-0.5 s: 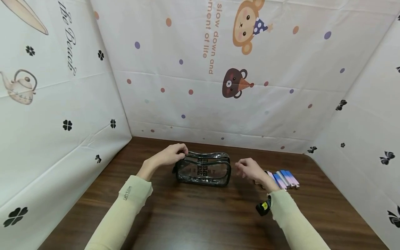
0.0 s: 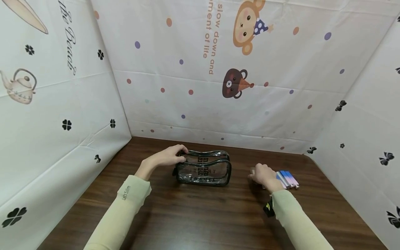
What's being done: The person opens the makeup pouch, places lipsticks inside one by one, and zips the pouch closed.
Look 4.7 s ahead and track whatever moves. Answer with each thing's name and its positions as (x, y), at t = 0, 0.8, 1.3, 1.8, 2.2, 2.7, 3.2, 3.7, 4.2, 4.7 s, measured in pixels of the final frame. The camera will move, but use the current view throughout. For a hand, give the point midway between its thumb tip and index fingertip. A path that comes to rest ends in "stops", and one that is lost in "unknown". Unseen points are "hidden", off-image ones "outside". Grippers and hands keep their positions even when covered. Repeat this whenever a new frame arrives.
silver and rose lipstick: (253, 172) (242, 161) (239, 154) (232, 149) (224, 149) (211, 151) (201, 155) (194, 159) (205, 176) (205, 176)
right hand: (255, 178) (248, 168) (245, 161) (239, 156) (231, 156) (217, 159) (208, 161) (201, 164) (220, 151) (253, 167)

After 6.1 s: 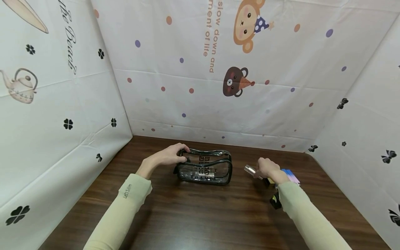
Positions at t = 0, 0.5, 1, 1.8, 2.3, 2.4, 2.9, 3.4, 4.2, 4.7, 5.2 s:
silver and rose lipstick: (253, 172) (248, 164) (244, 156) (226, 149) (215, 150) (213, 150) (206, 155) (211, 170) stops
right hand: (258, 178) (253, 168) (249, 161) (231, 155) (219, 155) (218, 156) (211, 160) (214, 159) (262, 170) (270, 178) (268, 178)

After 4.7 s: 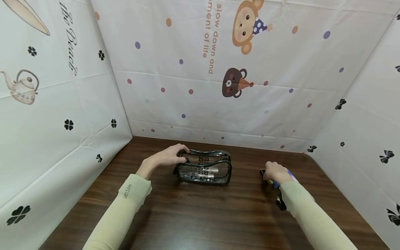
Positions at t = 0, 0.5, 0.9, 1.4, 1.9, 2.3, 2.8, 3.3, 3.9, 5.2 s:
black and gold lipstick: (267, 178) (264, 177) (263, 177) (258, 174) (253, 165) (249, 161) (244, 155) (238, 152) (228, 151) (202, 158)
right hand: (269, 178) (267, 178) (266, 179) (261, 177) (256, 170) (253, 165) (248, 158) (241, 156) (230, 155) (204, 160)

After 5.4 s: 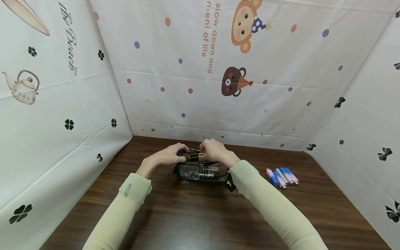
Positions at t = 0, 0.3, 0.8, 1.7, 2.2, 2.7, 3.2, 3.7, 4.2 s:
black and gold lipstick: (198, 157) (195, 173) stops
pink and blue lipstick: (273, 177) (273, 177) (272, 177) (272, 178) (269, 178) (265, 170) (256, 160) (247, 154) (235, 150)
right hand: (200, 158) (202, 153) (236, 151) (273, 175) (272, 177) (267, 171) (259, 162) (249, 157) (238, 152)

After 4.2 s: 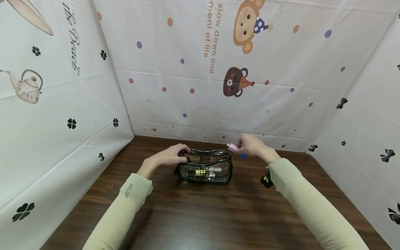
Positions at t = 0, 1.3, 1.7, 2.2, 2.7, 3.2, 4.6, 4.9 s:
pink and blue lipstick: (237, 151) (215, 154) (212, 156) (215, 176) stops
right hand: (239, 153) (215, 155) (214, 158) (216, 158) (245, 155) (267, 168) (274, 174) (278, 178)

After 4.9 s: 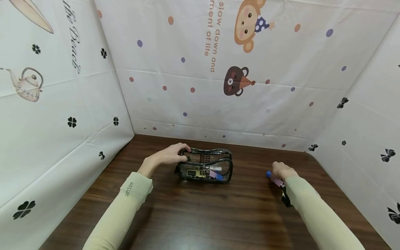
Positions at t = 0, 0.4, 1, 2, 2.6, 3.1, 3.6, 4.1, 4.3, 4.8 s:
pink and blue lipstick: (275, 179) (270, 175) (264, 164) (247, 153) (235, 150) (227, 150) (221, 151) (216, 152) (215, 153) (211, 156)
silver cylindrical lipstick: hidden hidden (275, 177) (263, 176) (254, 176) (247, 176) (239, 176) (232, 177) stops
right hand: (278, 177) (273, 174) (267, 165) (249, 156) (237, 153) (229, 153) (225, 153) (221, 152) (219, 153) (214, 158)

